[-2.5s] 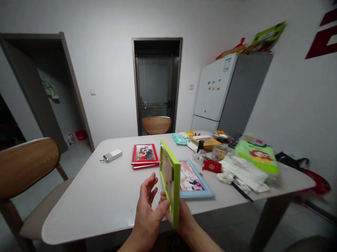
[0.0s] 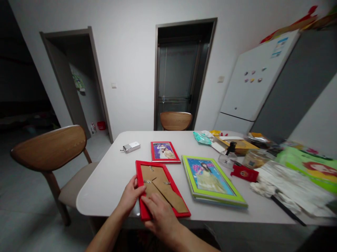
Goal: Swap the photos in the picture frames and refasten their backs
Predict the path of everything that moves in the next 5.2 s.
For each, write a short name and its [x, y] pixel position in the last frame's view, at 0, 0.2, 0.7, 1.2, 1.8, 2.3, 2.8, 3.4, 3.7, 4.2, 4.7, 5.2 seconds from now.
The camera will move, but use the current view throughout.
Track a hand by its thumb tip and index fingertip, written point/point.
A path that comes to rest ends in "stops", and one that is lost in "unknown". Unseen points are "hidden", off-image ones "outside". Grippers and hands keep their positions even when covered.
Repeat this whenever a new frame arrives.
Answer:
brown backing board with stand: [161, 187] [159, 188] [153, 189] [155, 189] [155, 189] [155, 189] [155, 189] [155, 187] [157, 186] [130, 186] [137, 185] [123, 188]
left hand: [146, 185]/[143, 172] [143, 190]/[139, 176] [144, 193]/[141, 178] [142, 193]/[140, 178] [142, 193]/[139, 178] [142, 194]/[140, 178] [143, 192]/[140, 177] [143, 192]/[141, 177] [146, 188]/[143, 180] [123, 181]/[123, 185] [131, 181]/[134, 183] [116, 184]/[119, 186]
right hand: [147, 220]/[139, 199] [144, 222]/[136, 206] [161, 194]/[157, 191] unknown

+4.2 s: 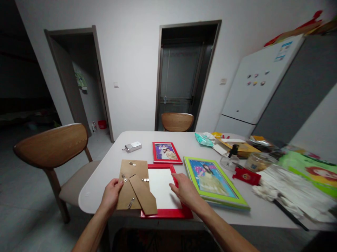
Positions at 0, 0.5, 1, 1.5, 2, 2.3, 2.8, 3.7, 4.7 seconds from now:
brown backing board with stand: [134, 185] [142, 184] [127, 187] [125, 189] [120, 189] stops
photo of couple in red dress and dark suit: [163, 188] [167, 188] [163, 189] [162, 188] [165, 182] [158, 176] [144, 188] [143, 181] [166, 186]
left hand: [127, 180]/[125, 184] [135, 181]/[137, 182] [119, 183]/[121, 185] [117, 184]/[114, 176] [169, 206]/[160, 181] [163, 191]/[163, 171] [128, 197]/[128, 185] [144, 199]/[150, 181] [158, 211]/[157, 192]
right hand: [171, 184]/[170, 177] [165, 182]/[164, 175] [177, 184]/[173, 174] [175, 184]/[174, 178] [176, 176]/[176, 164] [174, 174]/[175, 160] [180, 187]/[178, 184] [151, 175]/[149, 175] [174, 178]/[170, 174]

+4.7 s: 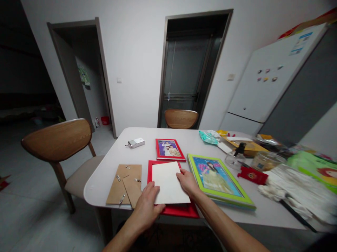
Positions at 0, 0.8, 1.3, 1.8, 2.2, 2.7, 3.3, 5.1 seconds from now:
brown backing board with stand: [126, 185] [129, 185] [130, 182] [168, 185] [168, 184] [168, 185] [167, 185] hidden
left hand: [162, 207]/[160, 188] [130, 208]/[128, 188] [127, 203]/[127, 189] [164, 205]/[164, 191] [168, 209]/[164, 193] [169, 217]/[162, 196] [167, 217]/[160, 201] unknown
right hand: [178, 175]/[174, 170] [157, 184]/[156, 176] [141, 199]/[137, 185] [181, 199]/[175, 189] [179, 197]/[175, 191] [180, 181]/[179, 185] [180, 181]/[179, 185] unknown

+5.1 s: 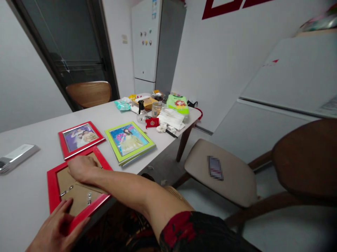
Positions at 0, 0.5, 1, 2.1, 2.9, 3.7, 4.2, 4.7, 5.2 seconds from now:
red picture frame: hidden [80, 184] [79, 183] [60, 201] [130, 140] stops
red picture frame: [81, 139] [81, 139] [81, 139] [81, 139] [81, 139] [76, 157] [83, 191] [61, 192] [77, 191]
photo of couple in red dress and dark suit: hidden hidden hidden [59, 201] [130, 139] stops
brown backing board with stand: hidden hidden hidden hidden hidden hidden hidden [44, 201] [63, 199]
purple wedding photo with cream back: [81, 138] [81, 138] [81, 138] [81, 138] [81, 138] [76, 157] [82, 188] hidden hidden

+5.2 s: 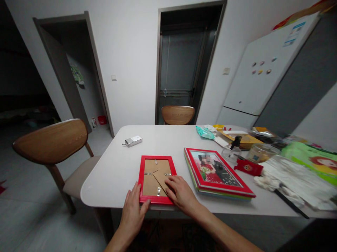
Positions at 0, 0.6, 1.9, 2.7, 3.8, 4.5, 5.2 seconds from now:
brown backing board with stand: [157, 178] [158, 177] [159, 178] [160, 179] [125, 177] [121, 178] [121, 178]
purple wedding photo with cream back: hidden hidden hidden hidden [160, 179] [161, 174] [138, 178]
left hand: [145, 199]/[141, 184] [151, 204]/[149, 197] [152, 204]/[146, 198] [153, 204]/[147, 198] [114, 180]/[114, 180] [170, 194]/[166, 175] [122, 189]/[120, 178]
right hand: [168, 187]/[164, 183] [157, 192]/[154, 192] [146, 170]/[147, 173] [156, 169]/[156, 164] [173, 178]/[172, 170] [173, 169]/[176, 158] [177, 178]/[176, 169]

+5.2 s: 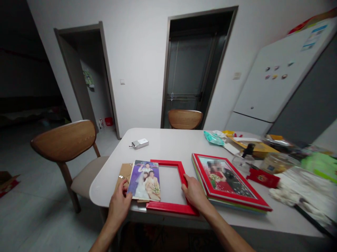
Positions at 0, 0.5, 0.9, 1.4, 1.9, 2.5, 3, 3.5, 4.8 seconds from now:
brown backing board with stand: [125, 178] [125, 178] [125, 178] [125, 178] [125, 178] [125, 178] [125, 178] [129, 182] [136, 177]
purple wedding photo with cream back: [145, 181] [146, 181] [146, 181] [152, 162] [173, 183] [164, 176] [161, 175] [164, 179] [164, 179]
left hand: [130, 190]/[128, 179] [131, 193]/[131, 183] [147, 200]/[146, 185] [149, 178]/[150, 168] [157, 182]/[154, 172] [166, 194]/[164, 185] [164, 193]/[162, 184] [133, 205]/[132, 191] [130, 194]/[129, 176]
right hand: [185, 183]/[184, 174] [182, 185]/[182, 176] [161, 183]/[160, 173] [159, 168]/[157, 162] [184, 178]/[179, 166] [179, 173]/[178, 170] [182, 176]/[181, 174] [146, 190]/[153, 184] [157, 183]/[148, 177]

